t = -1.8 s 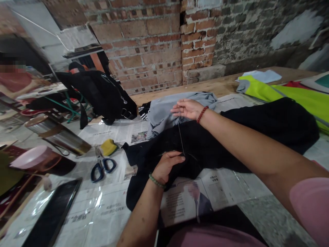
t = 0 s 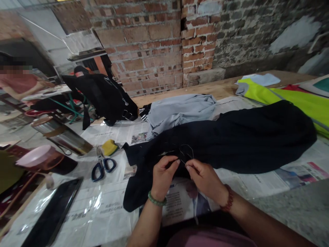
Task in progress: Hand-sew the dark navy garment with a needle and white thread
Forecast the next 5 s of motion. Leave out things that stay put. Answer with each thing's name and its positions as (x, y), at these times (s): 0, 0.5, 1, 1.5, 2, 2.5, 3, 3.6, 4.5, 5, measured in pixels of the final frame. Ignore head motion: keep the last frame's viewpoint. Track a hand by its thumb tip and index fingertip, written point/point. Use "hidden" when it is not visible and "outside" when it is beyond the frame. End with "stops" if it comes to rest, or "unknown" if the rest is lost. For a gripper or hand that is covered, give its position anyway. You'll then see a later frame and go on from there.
needle with white thread: (184, 162) (184, 163) (188, 151) (186, 157) (185, 158) (181, 159) (181, 159) (177, 158) (179, 156) (180, 157)
dark navy garment: (218, 143) (219, 143) (220, 141) (219, 138) (219, 138) (214, 146) (212, 144) (211, 141) (214, 139) (214, 140)
left hand: (180, 162)/(179, 159) (180, 163)/(182, 163) (179, 165)/(184, 162) (179, 167)/(184, 165) (178, 167)/(184, 164) stops
right hand: (188, 167)/(186, 171) (189, 167)/(186, 172) (196, 151)/(190, 149) (187, 147)/(184, 139) (188, 147)/(187, 141) (226, 189)/(214, 179) (211, 161)/(211, 165) (179, 157)/(179, 157) (176, 151)/(180, 154) (176, 150)/(178, 153)

